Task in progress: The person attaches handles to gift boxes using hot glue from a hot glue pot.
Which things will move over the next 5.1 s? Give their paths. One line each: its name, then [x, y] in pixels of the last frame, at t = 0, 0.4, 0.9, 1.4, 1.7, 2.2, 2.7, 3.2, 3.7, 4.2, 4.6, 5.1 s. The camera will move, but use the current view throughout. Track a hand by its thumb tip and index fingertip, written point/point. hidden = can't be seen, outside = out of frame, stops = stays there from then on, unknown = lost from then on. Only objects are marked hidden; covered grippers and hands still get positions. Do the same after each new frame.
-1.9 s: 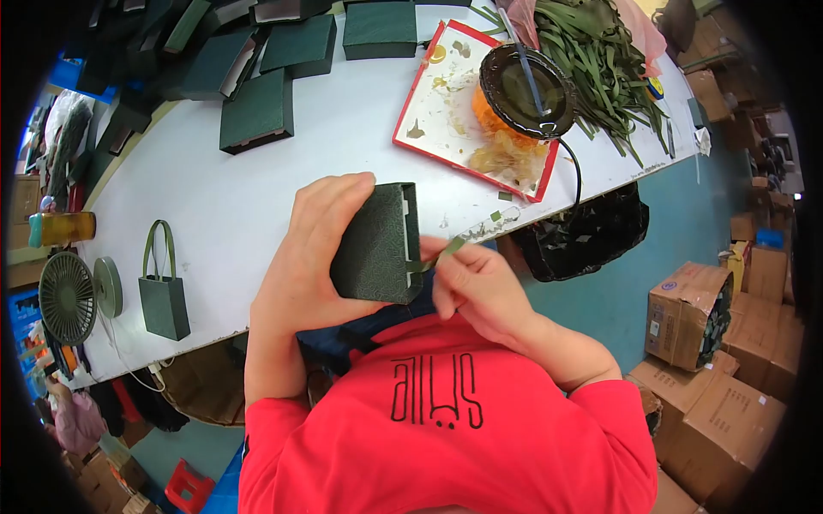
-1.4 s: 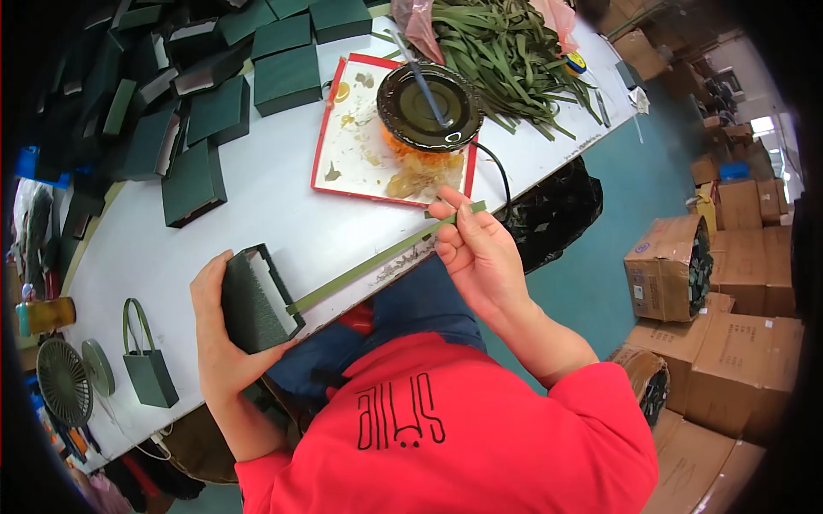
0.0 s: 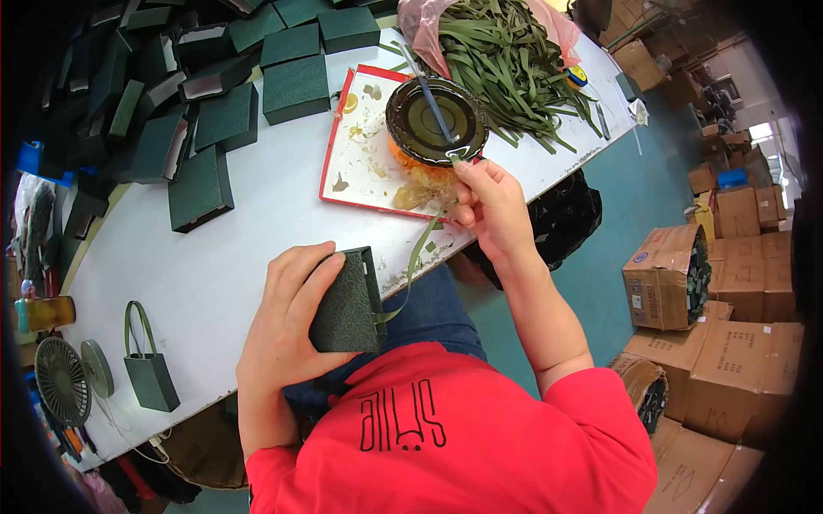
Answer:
dark green gift box: [347, 302] [335, 310] [340, 324] [350, 323] [340, 318] [336, 306] [235, 304] [185, 294] [228, 292] [253, 294] stops
green ribbon handle: [415, 257] [414, 314] [408, 331] [410, 322] [410, 305] [384, 287] [247, 201] [142, 281] [215, 286] [241, 287] [242, 288] [249, 308]
green ribbon handle: hidden hidden hidden hidden hidden hidden hidden [541, 120] [528, 212] [457, 229] stops
left hand: [354, 341]/[341, 258] [350, 347]/[326, 257] [355, 358]/[334, 268] [357, 354]/[351, 274] [351, 351]/[336, 266] [349, 342]/[325, 257] [231, 298]/[205, 264] [195, 305]/[182, 327] [253, 331]/[233, 278] [282, 327]/[258, 271] [281, 329]/[259, 272] [290, 326]/[246, 249]
right hand: [464, 161]/[466, 178] [417, 249]/[425, 253] [374, 288]/[394, 290] [379, 287]/[394, 299] [404, 238]/[389, 239] [386, 298]/[392, 305] [548, 136]/[546, 131] [533, 109]/[540, 112] [527, 207]/[524, 202] [471, 176]/[464, 175] [467, 161]/[464, 177] [464, 188]/[465, 202]

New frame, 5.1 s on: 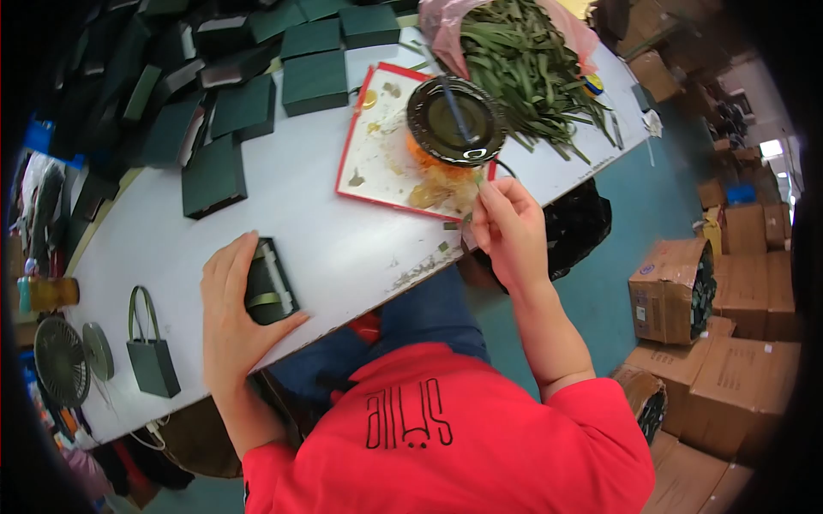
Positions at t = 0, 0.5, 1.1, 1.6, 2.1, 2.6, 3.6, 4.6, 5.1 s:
dark green gift box: [267, 281] [311, 296] [327, 301] [309, 278] [284, 293] [308, 291] [344, 287] [350, 310] [340, 301]
green ribbon handle: [259, 298] [296, 315] [320, 320] [298, 305] [269, 317] [293, 316] [330, 312] [337, 331] [327, 323]
green ribbon handle: [468, 231] [355, 336] [366, 332] [369, 295] [391, 274] [412, 261] [437, 253] [419, 320] [398, 296]
left hand: [299, 318]/[259, 238] [340, 343]/[302, 236] [347, 335]/[329, 245] [353, 324]/[286, 217] [329, 335]/[258, 241] [345, 337]/[291, 237] [374, 335]/[340, 230] [375, 356]/[360, 254] [359, 348]/[341, 247]
right hand: [481, 189]/[481, 204] [344, 318]/[363, 323] [350, 313]/[369, 325] [369, 319]/[362, 345] [473, 226]/[448, 217] [484, 190]/[469, 188] [487, 166]/[481, 181] [383, 279]/[398, 288] [408, 238]/[387, 238]

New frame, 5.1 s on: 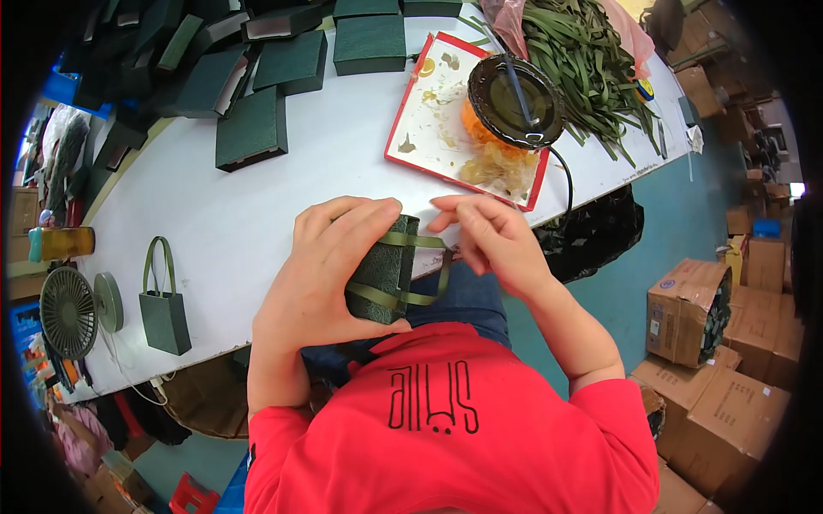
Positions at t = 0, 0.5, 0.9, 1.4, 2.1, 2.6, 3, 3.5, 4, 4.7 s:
dark green gift box: [383, 270] [388, 274] [393, 275] [381, 265] [381, 262] [378, 260] [375, 257] [384, 261] [389, 261] [308, 265]
green ribbon handle: [366, 292] [372, 298] [381, 301] [367, 294] [372, 295] [369, 291] [367, 289] [382, 294] [386, 296] hidden
green ribbon handle: [446, 271] [443, 278] [440, 282] [445, 264] [436, 265] [436, 267] [440, 253] [432, 266] [435, 270] [263, 170]
left hand: [394, 321]/[395, 212] [403, 323]/[407, 222] [406, 322]/[415, 222] [401, 314]/[397, 214] [404, 309]/[398, 217] unknown
right hand: [460, 213]/[436, 210] [435, 238]/[445, 234] [422, 240]/[420, 243] [453, 225]/[456, 214] [427, 241]/[428, 242] [431, 242]/[427, 245] [482, 222]/[480, 236] [425, 240]/[436, 235] [439, 232]/[446, 241] [572, 214]/[569, 199]

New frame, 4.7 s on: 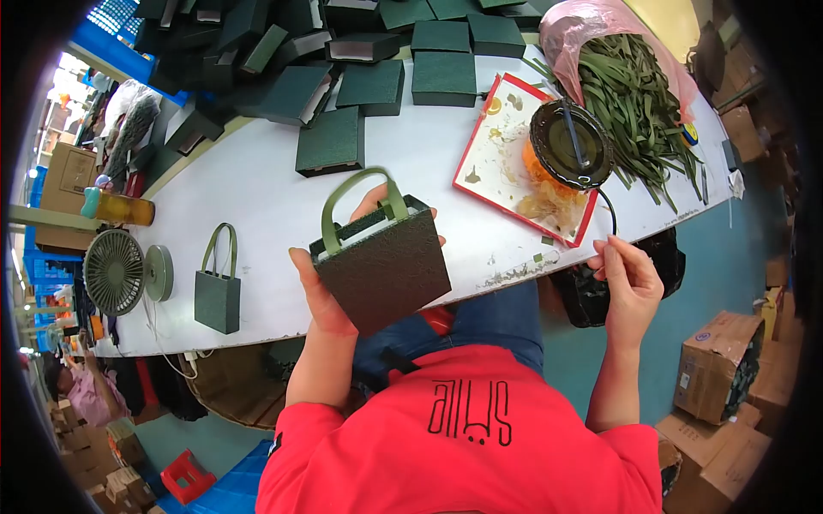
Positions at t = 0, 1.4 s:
dark green gift box: [382, 266] [476, 290]
green ribbon handle: [354, 179] [505, 299]
left hand: [283, 252]/[386, 184] [485, 336]/[502, 264]
right hand: [612, 250]/[611, 237] [506, 273]/[515, 276]

